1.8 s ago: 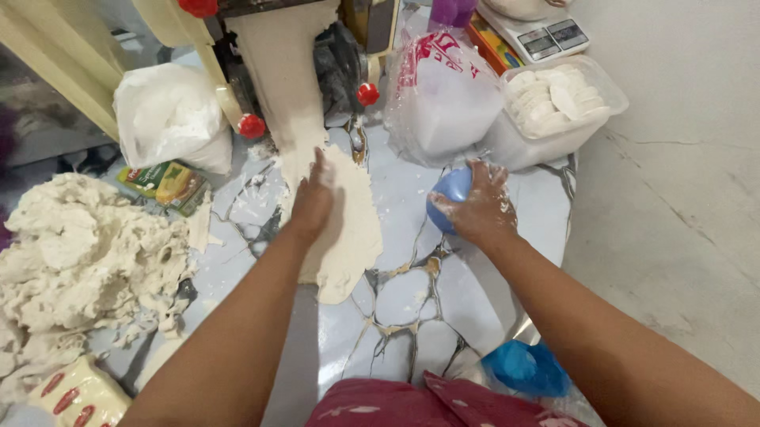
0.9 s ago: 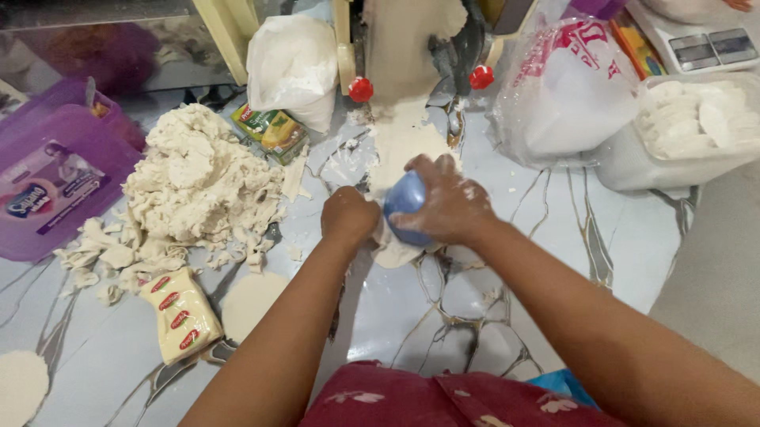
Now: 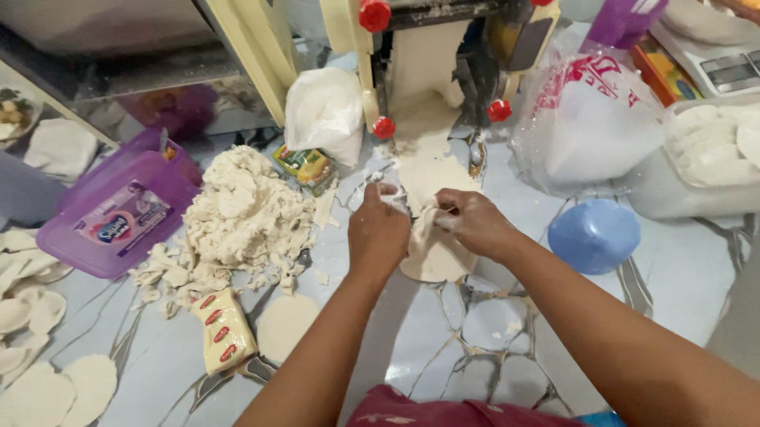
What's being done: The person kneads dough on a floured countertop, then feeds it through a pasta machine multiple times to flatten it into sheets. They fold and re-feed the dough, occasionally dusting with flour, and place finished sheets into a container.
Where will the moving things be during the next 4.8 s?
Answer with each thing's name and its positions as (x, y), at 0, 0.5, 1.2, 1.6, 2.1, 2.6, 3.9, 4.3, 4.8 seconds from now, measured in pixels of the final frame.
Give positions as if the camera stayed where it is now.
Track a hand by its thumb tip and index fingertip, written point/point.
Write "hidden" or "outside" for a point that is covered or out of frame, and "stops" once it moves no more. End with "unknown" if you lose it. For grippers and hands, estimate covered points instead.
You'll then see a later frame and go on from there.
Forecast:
blue plastic cup: (593, 236) (593, 236) (593, 236) (593, 236) (593, 236) (593, 236) (593, 236) (596, 252) (487, 202)
dough sheet: (427, 190) (442, 177) (465, 177) (477, 172) (440, 168) (439, 182) (434, 201) (456, 225) (451, 232)
round dough wrapper: (437, 255) (460, 251) (423, 214) (307, 192) (376, 202) (305, 236) stops
left hand: (397, 217)/(395, 198) (437, 228)/(422, 224) (409, 209)/(412, 205) (276, 189)/(286, 174) (347, 191)/(358, 177) (363, 198)/(364, 183) (308, 188)/(309, 191) (391, 206)/(353, 191) (431, 223)/(405, 201)
right hand: (438, 217)/(436, 211) (468, 195)/(451, 198) (517, 164)/(489, 158) (566, 149)/(541, 144) (416, 213)/(406, 188) (458, 207)/(460, 185) (549, 148)/(541, 138) (562, 235)/(612, 194) (469, 227)/(495, 165)

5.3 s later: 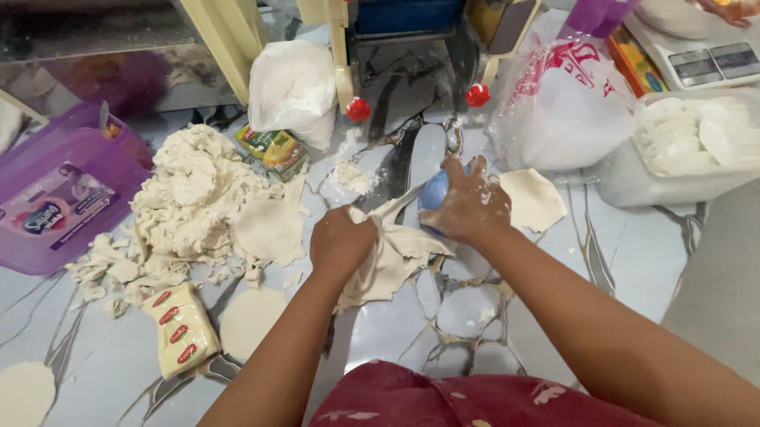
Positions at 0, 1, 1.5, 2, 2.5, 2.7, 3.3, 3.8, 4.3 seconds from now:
blue plastic cup: (437, 197) (603, 244) stops
dough sheet: (392, 249) (467, 239) (442, 248) (413, 244) (413, 210) (439, 142) (424, 172) (414, 181) hidden
round dough wrapper: hidden (462, 198) (265, 166) (255, 216) stops
left hand: (375, 217)/(355, 210) (466, 202)/(453, 183) (249, 158)/(230, 140) (344, 196)/(331, 163) (336, 152)/(340, 147) (355, 167)/(359, 142) (358, 173)/(369, 151) (375, 208)/(370, 174) (378, 204)/(367, 173)
right hand: (419, 219)/(446, 165) (491, 218)/(473, 166) (473, 211)/(455, 191) (394, 237)/(407, 226) (405, 242)/(417, 217) (422, 147)/(436, 139) (403, 170)/(423, 170) (401, 184)/(420, 175) (410, 221)/(399, 190)

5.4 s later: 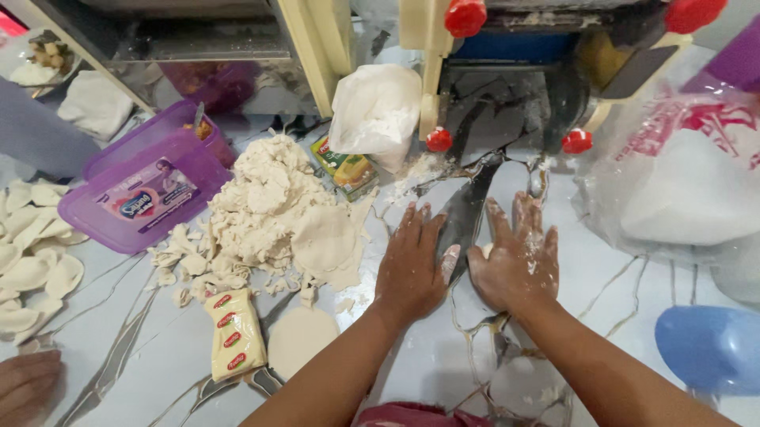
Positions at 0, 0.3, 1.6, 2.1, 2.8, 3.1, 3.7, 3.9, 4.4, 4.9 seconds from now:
dough sheet: (486, 251) (481, 241) outside outside outside outside outside outside (497, 66) (532, 102)
left hand: (452, 250)/(439, 215) (452, 251)/(441, 218) outside outside outside outside outside outside (470, 132)/(476, 164) (522, 223)/(523, 239)
right hand: (471, 248)/(494, 198) (465, 234)/(495, 195) outside outside outside outside outside outside (501, 81)/(499, 88) (535, 129)/(534, 108)

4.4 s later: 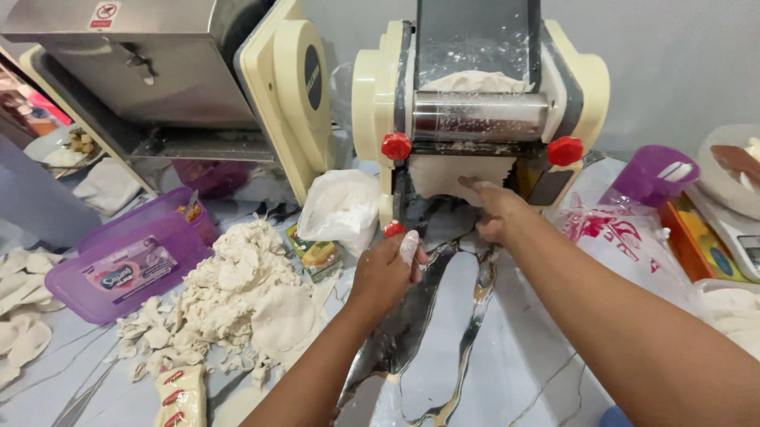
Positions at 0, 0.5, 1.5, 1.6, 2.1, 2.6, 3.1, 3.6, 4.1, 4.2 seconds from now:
blue plastic cup: (615, 419) (615, 419) (615, 419) (615, 419) (615, 419) (615, 419) (533, 405) (385, 373) (428, 301) (419, 295)
dough sheet: (457, 173) (472, 215) (446, 282) (442, 289) (441, 303) (429, 317) (416, 330) (407, 298) (398, 326) (398, 326)
left hand: (413, 236)/(421, 263) (474, 319)/(477, 335) (396, 313)/(430, 307) (394, 330)/(424, 325) (399, 369)/(406, 373) (386, 384)/(360, 381) (371, 358)/(346, 350) (365, 359)/(343, 357) (345, 342)/(345, 362) (345, 338)/(348, 358)
right hand: (460, 186)/(460, 191) (471, 237)/(474, 217) (480, 333)/(480, 317) (474, 355)/(477, 340) (454, 399)/(467, 393) (485, 393)/(504, 403) (506, 399)/(557, 349) (371, 413)/(395, 337) (407, 311)/(454, 253) (404, 316)/(438, 252)

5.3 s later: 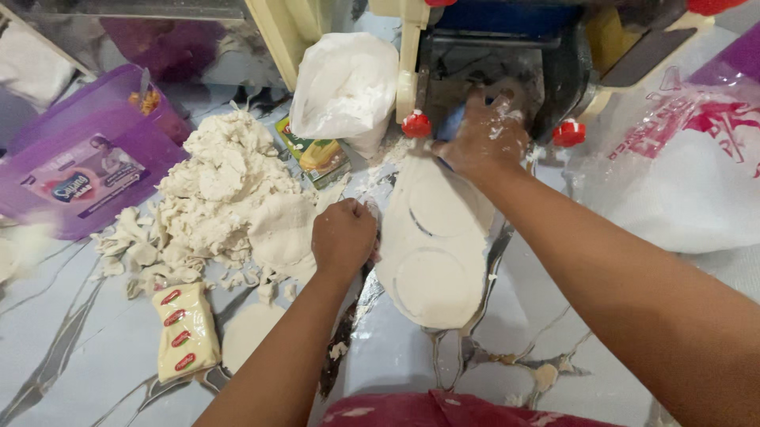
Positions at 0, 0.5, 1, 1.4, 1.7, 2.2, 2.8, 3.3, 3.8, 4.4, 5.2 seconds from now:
blue plastic cup: (454, 133) (550, 256) (646, 335) stops
dough sheet: (433, 235) (433, 235) (464, 222) (452, 213) (467, 213) (467, 221) (483, 206) (467, 227) (462, 220) (470, 199) (483, 142)
round dough wrapper: (433, 286) (433, 286) (433, 286) (433, 286) (461, 301) (468, 299) (382, 229) (386, 253) (322, 303) (316, 300) (316, 300)
round dough wrapper: (443, 208) (443, 208) (443, 208) hidden hidden hidden hidden hidden hidden hidden (447, 181)
left hand: (367, 208)/(369, 227) (392, 232)/(384, 230) (413, 222)/(416, 225) (416, 242)/(425, 249) (473, 267)/(474, 246) (465, 267)/(488, 252) (354, 219)/(374, 214) (369, 238)/(387, 223) (310, 269)/(291, 250) (440, 241)/(421, 217) (424, 163)/(448, 160)
right hand: (420, 151)/(485, 80) (522, 267)/(563, 204) (405, 278)/(436, 246) (476, 244)/(467, 244) (495, 238)/(487, 233) (492, 227)/(480, 208) (550, 263)/(552, 263) (431, 290)/(441, 237) (481, 278)/(501, 292) (499, 215)/(495, 217) (506, 174)/(502, 188)

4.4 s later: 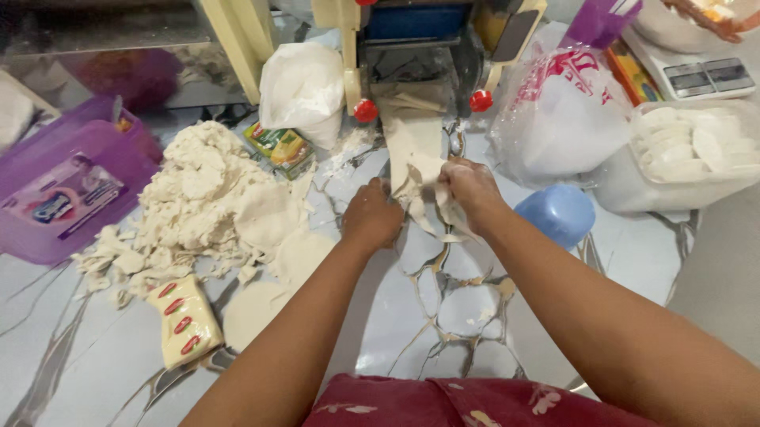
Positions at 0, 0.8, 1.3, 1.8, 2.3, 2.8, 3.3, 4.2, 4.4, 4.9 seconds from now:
dough sheet: (416, 154) (416, 118) (411, 128) (416, 112) (407, 143) (416, 140) (411, 129) (447, 131) (475, 123) (480, 141)
round dough wrapper: hidden (397, 148) (420, 181) (400, 165) (368, 198) (310, 244) stops
round dough wrapper: hidden hidden hidden hidden hidden hidden hidden (423, 132) (450, 110) (443, 133)
left hand: (401, 201)/(383, 188) (377, 145)/(396, 141) (404, 169)/(422, 165) (380, 151)/(401, 139) (365, 177)/(371, 182) (321, 205)/(313, 197) (391, 157)/(361, 144) (384, 128)/(373, 136) (392, 112)/(446, 143) (454, 141)/(455, 132)
right hand: (443, 172)/(441, 176) (441, 140)/(441, 152) (463, 168)/(471, 168) (455, 145)/(414, 184) (468, 180)/(481, 187) (459, 191)/(462, 179) (428, 127)/(432, 104) (467, 85)/(441, 93) (502, 75)/(465, 77) (509, 82)/(474, 92)

